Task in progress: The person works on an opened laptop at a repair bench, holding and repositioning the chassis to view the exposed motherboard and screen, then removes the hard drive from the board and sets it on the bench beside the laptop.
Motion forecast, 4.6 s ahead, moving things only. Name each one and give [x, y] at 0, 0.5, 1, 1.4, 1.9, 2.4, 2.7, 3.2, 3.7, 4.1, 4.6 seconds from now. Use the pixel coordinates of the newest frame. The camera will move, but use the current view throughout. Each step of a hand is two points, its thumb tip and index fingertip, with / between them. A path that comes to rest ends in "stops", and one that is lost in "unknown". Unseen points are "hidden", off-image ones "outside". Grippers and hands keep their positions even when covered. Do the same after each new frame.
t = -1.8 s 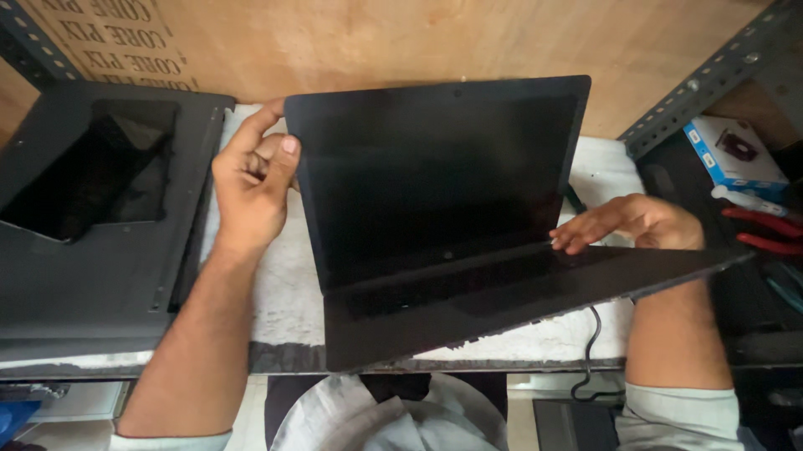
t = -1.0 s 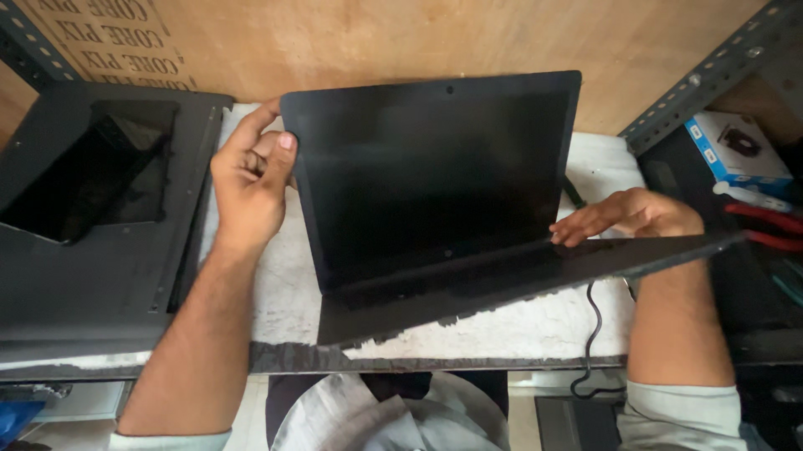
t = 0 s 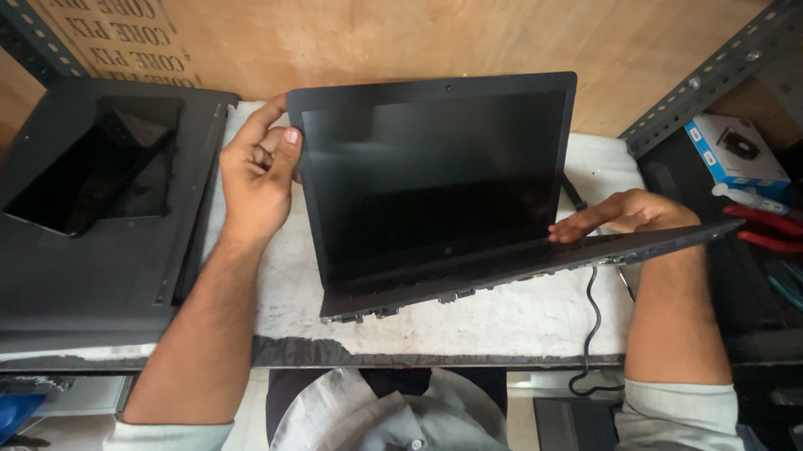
black laptop with exposed motherboard: [445, 210] [448, 205] [450, 206] [451, 202] [447, 202] [438, 214] [433, 221] [430, 236] [440, 250] stops
left hand: [297, 130]/[296, 100] [302, 126]/[301, 96] [306, 128]/[305, 97] [308, 126]/[308, 95] [304, 129]/[302, 98] [290, 148]/[286, 117] [288, 152]/[284, 122] [283, 163]/[278, 136] [281, 178]/[279, 145] [274, 180]/[269, 145] [273, 180]/[273, 142]
right hand: [650, 233]/[585, 227] [635, 227]/[584, 228] [654, 224]/[588, 224] [661, 215]/[586, 218] [632, 225]/[597, 229] [599, 240]/[574, 231] [644, 251]/[608, 248] [621, 249]/[599, 232] [645, 260]/[596, 239] [645, 263]/[596, 227] [646, 268]/[593, 245]

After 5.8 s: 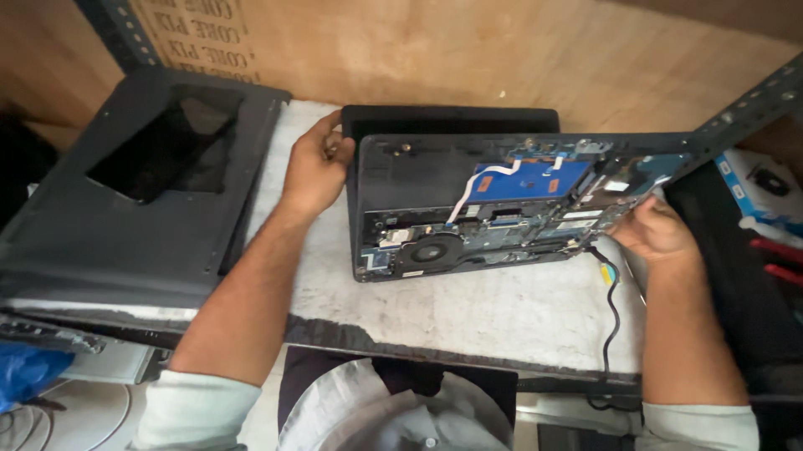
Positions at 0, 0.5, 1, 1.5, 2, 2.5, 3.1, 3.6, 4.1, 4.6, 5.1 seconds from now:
black laptop with exposed motherboard: [483, 200] [481, 203] [478, 201] [473, 198] [467, 194] [469, 189] [476, 189] [478, 186] stops
left hand: [356, 133]/[354, 100] [353, 147]/[356, 107] [354, 135]/[354, 103] [346, 120]/[345, 89] [345, 115]/[344, 84] [351, 108]/[354, 87] [355, 109]/[360, 89] stops
right hand: [645, 194]/[598, 172] [636, 196]/[595, 183] [638, 197]/[593, 176] [654, 222]/[620, 221] [623, 231]/[593, 223] [611, 229]/[584, 219] [662, 223]/[608, 217] [660, 225]/[612, 213] [661, 220]/[611, 212] stops

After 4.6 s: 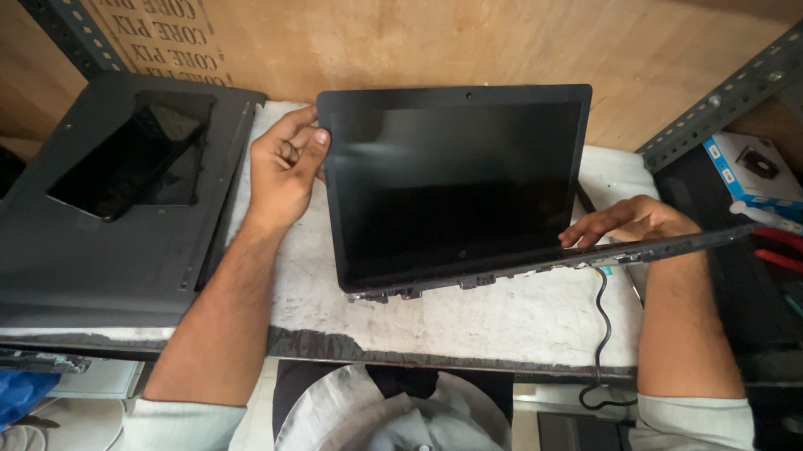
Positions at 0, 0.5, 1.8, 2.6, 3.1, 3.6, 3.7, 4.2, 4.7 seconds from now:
black laptop with exposed motherboard: [462, 205] [464, 206] [463, 205] [470, 205] [456, 185] [448, 185] [449, 186] [453, 186] [459, 183]
left hand: [324, 131]/[329, 108] [325, 131]/[328, 108] [327, 131]/[329, 106] [330, 153]/[325, 108] [335, 161]/[335, 140] [332, 167]/[328, 148] [324, 156]/[333, 145] [311, 134]/[330, 142] [310, 138]/[336, 138]
right hand: [657, 235]/[606, 224] [660, 235]/[606, 225] [631, 237]/[597, 237] [634, 196]/[608, 185] [606, 169]/[578, 177] [598, 173]/[571, 184] [597, 174]/[571, 184] [593, 215]/[582, 221] [609, 179]/[587, 175]

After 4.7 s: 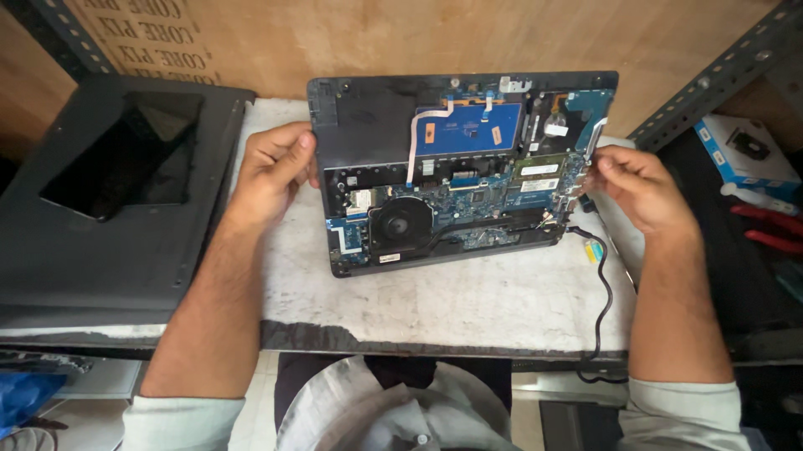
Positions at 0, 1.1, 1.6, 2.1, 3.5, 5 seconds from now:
black laptop with exposed motherboard: [457, 173] [461, 195] [450, 180] [452, 180] [455, 164] [465, 169]
left hand: [309, 133]/[334, 132] [316, 258]/[349, 228] [324, 266]/[359, 237] [325, 267]/[361, 241] [344, 225]/[377, 215] [349, 224]/[379, 220]
right hand: [605, 163]/[584, 160] [625, 217]/[612, 185] [637, 221]/[625, 225] [647, 214]/[629, 226] [633, 194]/[611, 197] [636, 194]/[611, 201]

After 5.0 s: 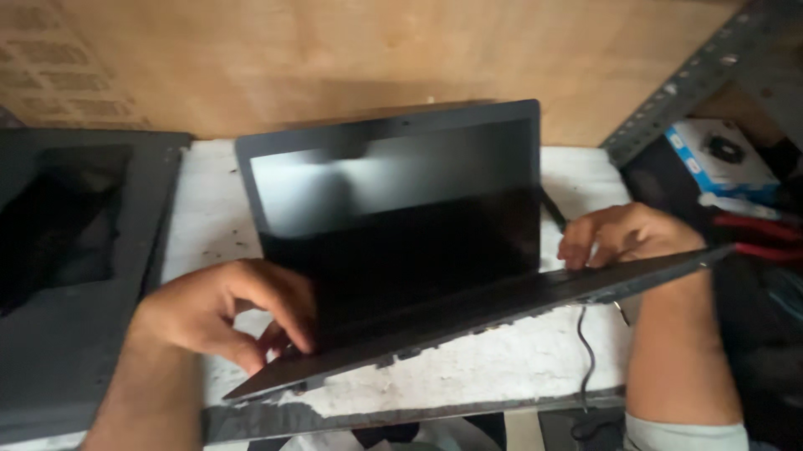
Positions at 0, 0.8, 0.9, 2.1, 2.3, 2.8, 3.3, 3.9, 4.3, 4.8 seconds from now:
black laptop with exposed motherboard: [414, 257] [424, 274] [427, 274] [404, 264] [398, 263] [397, 267] [405, 264] [405, 262] [404, 262] [421, 277]
black power cable with tagged plug: [590, 352] [590, 352] [590, 352] [595, 349] [591, 355] [588, 358] [603, 342] [579, 352] stops
left hand: [248, 377]/[301, 348] [238, 410]/[271, 367] [239, 386]/[282, 336] [237, 311]/[270, 265] [236, 312]/[267, 269] [235, 314]/[267, 271] [240, 309]/[273, 269] [232, 277]/[269, 250] [231, 259]/[260, 246] [234, 245]/[245, 247]
right hand: [632, 265]/[601, 272] [629, 290]/[608, 257] [623, 273]/[603, 233] [567, 299]/[557, 288] [561, 307]/[556, 294] [563, 308]/[559, 299] [577, 284]/[568, 275] [590, 217]/[575, 220] [573, 232]/[560, 229] [590, 268]/[564, 243]

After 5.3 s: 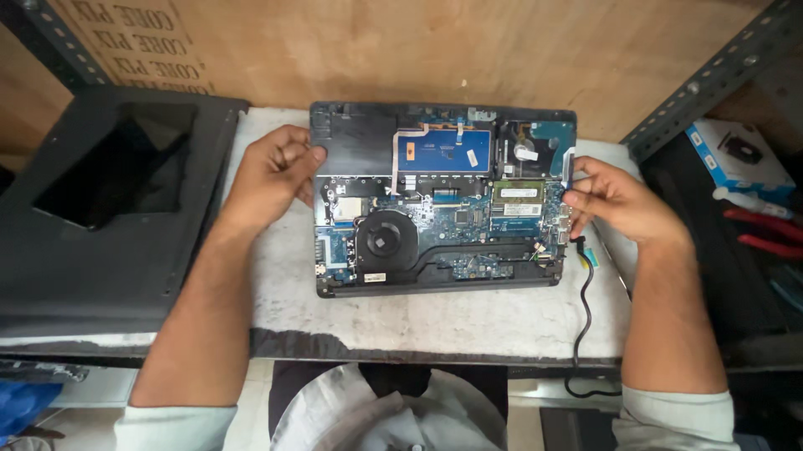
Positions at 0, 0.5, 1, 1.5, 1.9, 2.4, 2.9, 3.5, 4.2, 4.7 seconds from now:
black laptop with exposed motherboard: [442, 200] [431, 206] [427, 215] [425, 227] [427, 227] [426, 223] [432, 222] stops
left hand: [321, 153]/[324, 148] [323, 161]/[311, 167] [323, 168]/[310, 177] [329, 172]/[320, 172] [336, 173]/[327, 167] [342, 169]/[332, 162] [350, 168]/[340, 160] [354, 172]/[343, 164] stops
right hand: [568, 198]/[552, 179] [539, 198]/[525, 182] [530, 202]/[525, 189] [529, 214]/[532, 207] [557, 189]/[545, 183] [550, 194]/[540, 191] [556, 191]/[550, 188] [558, 194]/[548, 188] [562, 195]/[552, 192] [568, 196]/[550, 193]

